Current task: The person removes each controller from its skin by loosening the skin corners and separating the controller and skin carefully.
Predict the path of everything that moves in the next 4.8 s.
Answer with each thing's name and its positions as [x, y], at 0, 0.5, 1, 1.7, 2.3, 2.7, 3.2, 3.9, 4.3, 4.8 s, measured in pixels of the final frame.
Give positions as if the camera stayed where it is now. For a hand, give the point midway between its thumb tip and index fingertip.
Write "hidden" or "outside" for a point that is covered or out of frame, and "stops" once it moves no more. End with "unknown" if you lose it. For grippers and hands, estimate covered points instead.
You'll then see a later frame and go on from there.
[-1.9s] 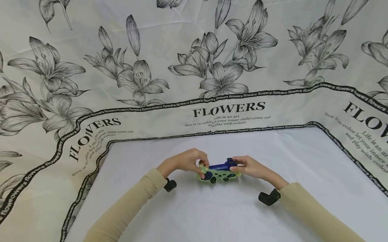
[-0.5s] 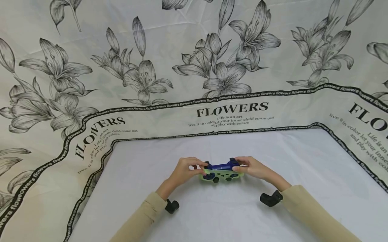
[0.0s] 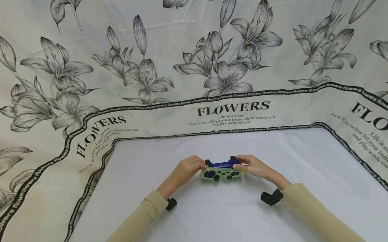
left hand: [212, 167] [209, 169] [206, 171] [208, 177] [207, 177] [208, 175] [209, 166] [212, 160] stops

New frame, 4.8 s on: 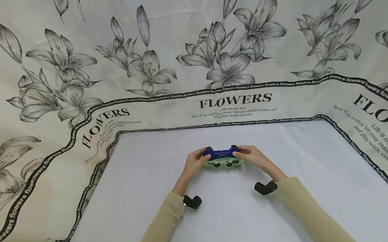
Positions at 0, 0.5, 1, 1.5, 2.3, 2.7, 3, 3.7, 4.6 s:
right hand: [241, 149] [241, 149] [243, 151] [239, 156] [234, 160] [234, 161] [235, 160] [235, 162] [237, 166]

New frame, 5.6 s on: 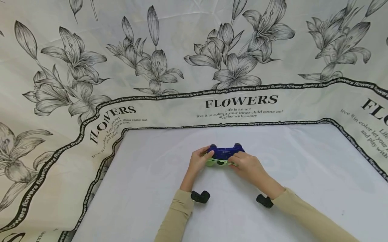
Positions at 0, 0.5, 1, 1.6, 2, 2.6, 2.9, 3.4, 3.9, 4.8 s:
light green silicone controller skin: [224, 163] [216, 162] [216, 163] [216, 165] [216, 165] [218, 165] [218, 165] [223, 164] [226, 165] [227, 166]
left hand: [218, 148] [218, 149] [218, 149] [218, 148] [218, 149] [218, 149] [218, 149] [218, 151] [218, 151] [216, 157]
right hand: [234, 164] [228, 161] [228, 161] [228, 166] [228, 168] [229, 168] [230, 169] [235, 161] [251, 148] [252, 157]

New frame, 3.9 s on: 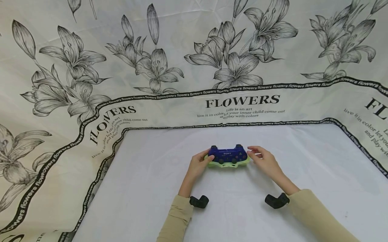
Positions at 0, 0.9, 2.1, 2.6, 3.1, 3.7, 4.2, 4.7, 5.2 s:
left hand: [218, 151] [217, 157] [214, 157] [214, 159] stops
right hand: [253, 149] [253, 157] [252, 160] stops

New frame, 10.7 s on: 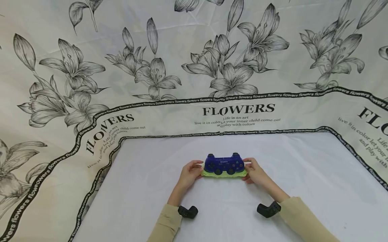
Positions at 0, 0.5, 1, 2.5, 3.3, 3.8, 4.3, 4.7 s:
light green silicone controller skin: [224, 175] [224, 174] [223, 171] [222, 166] [224, 164] [223, 166] [223, 169] [223, 164]
right hand: [250, 163] [249, 163] [249, 162] [247, 168] [247, 166] [246, 169] [245, 172] [246, 164]

